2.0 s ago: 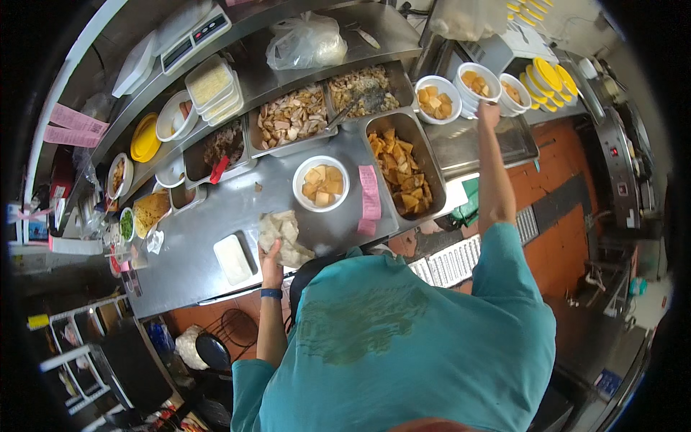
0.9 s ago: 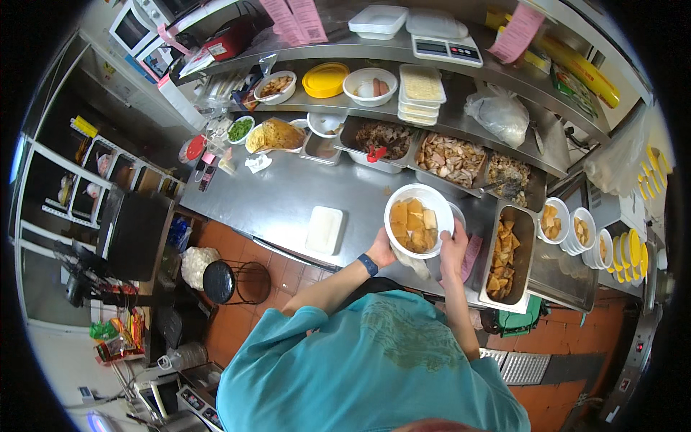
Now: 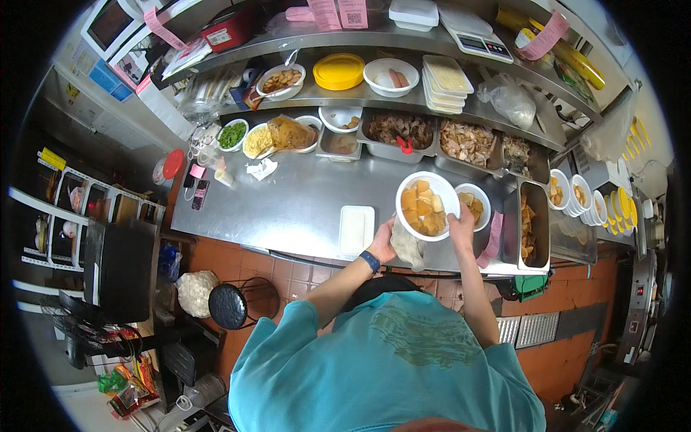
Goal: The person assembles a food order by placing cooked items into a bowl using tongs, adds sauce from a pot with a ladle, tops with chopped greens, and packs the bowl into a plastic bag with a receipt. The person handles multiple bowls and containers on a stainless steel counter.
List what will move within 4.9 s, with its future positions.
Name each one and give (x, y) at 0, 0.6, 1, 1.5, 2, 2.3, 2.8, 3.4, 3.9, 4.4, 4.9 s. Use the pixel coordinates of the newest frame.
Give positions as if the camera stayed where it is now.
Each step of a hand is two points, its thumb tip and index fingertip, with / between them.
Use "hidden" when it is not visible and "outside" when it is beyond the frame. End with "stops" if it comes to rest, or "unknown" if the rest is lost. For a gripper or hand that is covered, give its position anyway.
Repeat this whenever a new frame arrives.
white bowl of food: (426, 205) (436, 207) (460, 233) (424, 245) (383, 243) (359, 221) (336, 193) (336, 185) stops
grey cleaning cloth: (407, 246) (401, 239) (419, 226) (413, 222) stops
red-handled metal tongs: (403, 141) (403, 141) (403, 141) (403, 141) (400, 138) (409, 129) (395, 143) (361, 116) (354, 148) (359, 146) (357, 178)
left hand: (398, 216)/(413, 214) (393, 217)/(409, 215) (419, 204)/(408, 197) (407, 229)/(417, 229) (357, 239)/(361, 234) (334, 218)/(341, 214) (317, 190)/(327, 190) (314, 177)/(329, 175) (318, 174)/(335, 175) stops
right hand: (450, 214)/(453, 199) (458, 219)/(463, 204) (479, 247)/(482, 234) (486, 214)/(481, 213) (395, 148)/(411, 134) (418, 140)/(420, 142) (417, 157)/(426, 166) (375, 120)/(389, 119) (372, 156)/(387, 160) (373, 147)/(385, 153) (387, 187)/(394, 191)

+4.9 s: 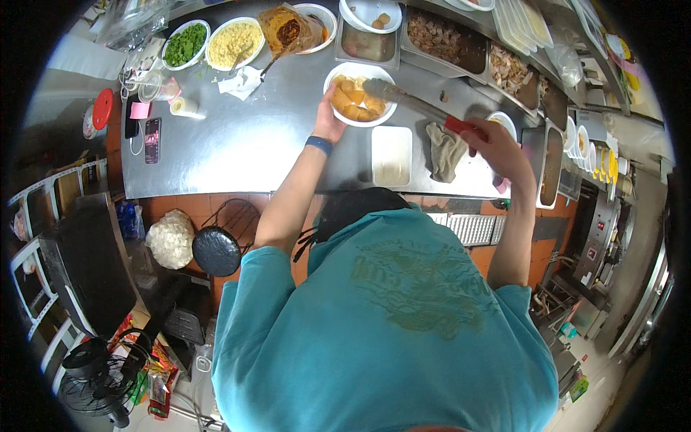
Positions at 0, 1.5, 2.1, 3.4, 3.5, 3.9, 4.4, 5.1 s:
white bowl of food: (360, 94) (345, 119) (340, 230) (361, 260) (364, 261) (372, 270) (374, 270) (378, 271)
red-handled metal tongs: (423, 108) (475, 239) (428, 203) (431, 166) (430, 161) (429, 153) (435, 158) (429, 154)
under-counter fridge door: hidden (422, 195) (438, 185) (447, 236) stops
pink luncheon meat slice: hidden (341, 131) (381, 256) (370, 250) (367, 252) (370, 261) stops
left hand: (333, 83)/(347, 81) (313, 115)/(327, 108) (325, 227)/(330, 215) (343, 258)/(345, 254) (346, 261)/(349, 257) (355, 270)/(357, 266) (357, 270)/(359, 267) (360, 271)/(364, 267)
right hand: (465, 129)/(463, 129) (446, 258)/(447, 259) (428, 190)/(421, 185) (438, 165)/(435, 170) (436, 157)/(433, 161) (436, 149)/(433, 156) (442, 157)/(437, 164) (437, 150)/(436, 158)

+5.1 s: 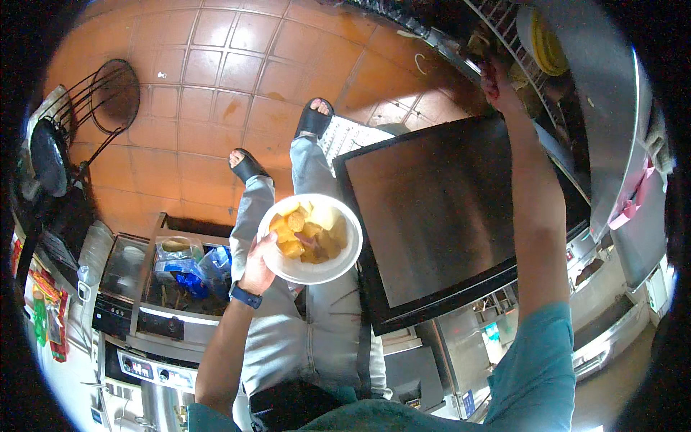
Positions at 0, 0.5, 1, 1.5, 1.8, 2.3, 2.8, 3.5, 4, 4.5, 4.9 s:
white bowl of food: (310, 239) (312, 239) (281, 230) (249, 277) (178, 273) (68, 289) hidden hidden hidden hidden hidden
red-handled metal tongs: (485, 59) (499, 84) (497, 108) (517, 307) hidden hidden (661, 251) (481, 283) hidden hidden hidden
bunch of fried eggs: hidden (496, 54) (503, 74) (561, 331) hidden hidden hidden hidden hidden hidden hidden
pink luncheon meat slice: (306, 241) (308, 242) (277, 234) (247, 281) (180, 279) (74, 295) hidden hidden hidden hidden hidden
left hand: (271, 233)/(282, 220) (272, 237)/(282, 220) (236, 231)/(249, 209) (188, 287)/(212, 238) (126, 293)/(145, 242) (45, 331)/(46, 264) unknown
right hand: (498, 62)/(489, 73) (500, 95)/(488, 103) (493, 125)/(484, 130) (513, 328)/(489, 342) unknown

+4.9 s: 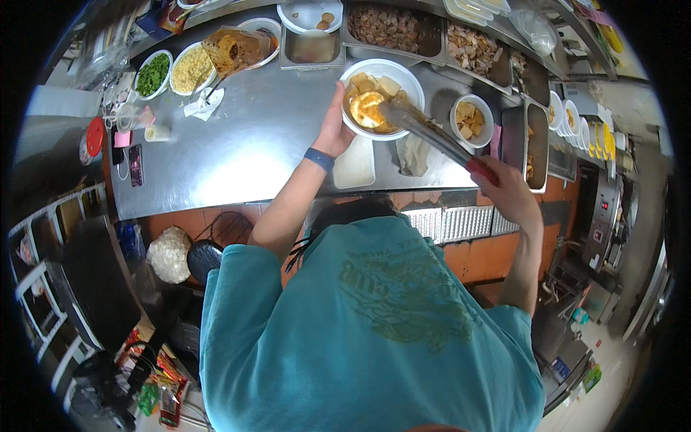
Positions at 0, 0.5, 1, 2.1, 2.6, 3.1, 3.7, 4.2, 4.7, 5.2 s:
white bowl of food: (381, 99) (378, 116) (385, 113) (393, 84) (389, 90) (387, 90) (390, 88) (400, 103) (435, 112) (449, 99)
red-handled metal tongs: (441, 140) (413, 35) (399, 28) (461, 76) (455, 95) (464, 100) (463, 92) (485, 70) (486, 74) (507, 115)
fried egg: (368, 109) (375, 130) (382, 128) (387, 95) (384, 102) (382, 102) (385, 101) (395, 116) (431, 124) (444, 109)
left hand: (339, 82)/(365, 85) (338, 116)/(354, 106) (349, 110)/(361, 105) (359, 72)/(376, 70) (358, 79)/(373, 77) (358, 80)/(369, 78) (361, 79)/(372, 77) (370, 93)/(384, 92) (411, 106)/(418, 100) (426, 88)/(434, 86)
right hand: (477, 172)/(478, 166) (419, 39)/(435, 53) (383, 15)/(392, 26) (485, 98)/(484, 109) (475, 121)/(483, 120) (483, 124)/(484, 125) (489, 119)/(488, 128) (493, 78)/(511, 96) (492, 74)/(509, 88) (526, 138)/(524, 144)

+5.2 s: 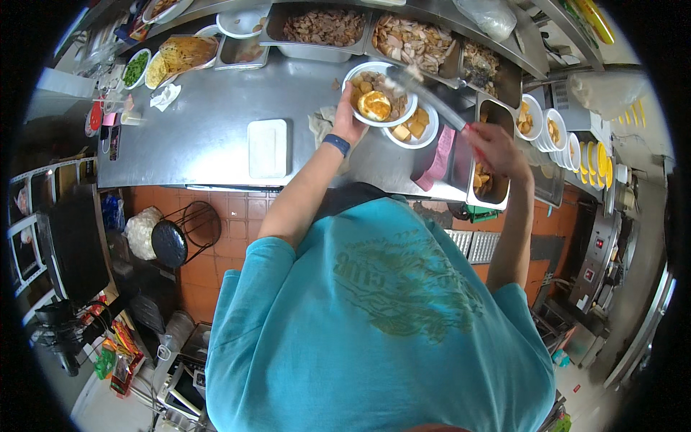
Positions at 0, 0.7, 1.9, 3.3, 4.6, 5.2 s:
white bowl of food: (380, 94) (372, 93) (374, 91) hidden (366, 94) (384, 110)
red-handled metal tongs: (438, 105) (420, 124) (424, 115) (453, 97) (441, 108) (496, 127)
right hand: (462, 130)/(466, 141) (451, 151)/(460, 142) (462, 142)/(464, 149) (478, 127)/(479, 143) (463, 134)/(465, 137) (505, 166)/(509, 164)

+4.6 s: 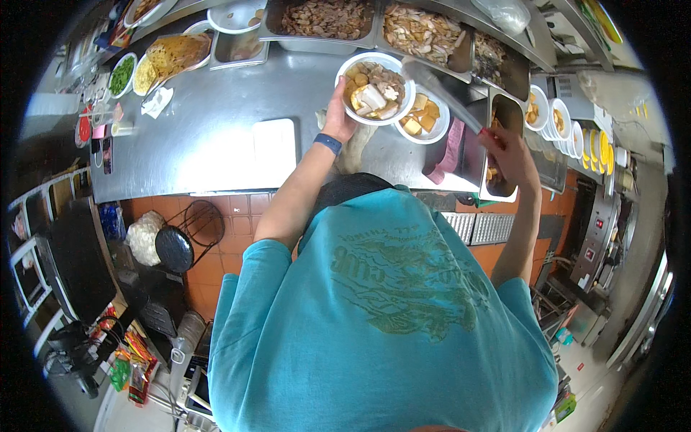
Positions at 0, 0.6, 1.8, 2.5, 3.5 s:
white bowl of food: (375, 89) (395, 105) (428, 139) (445, 114) (436, 127)
red-handled metal tongs: (456, 106) (509, 125) (503, 74) (532, 133) (522, 160)
left hand: (342, 77)/(360, 75) (361, 91)/(379, 90) (401, 133)/(411, 124) (421, 104)/(428, 99) (406, 121)/(417, 111)
right hand: (479, 133)/(480, 135) (518, 164)/(521, 161) (506, 76)/(510, 92) (548, 156)/(542, 166) (529, 186)/(532, 187)

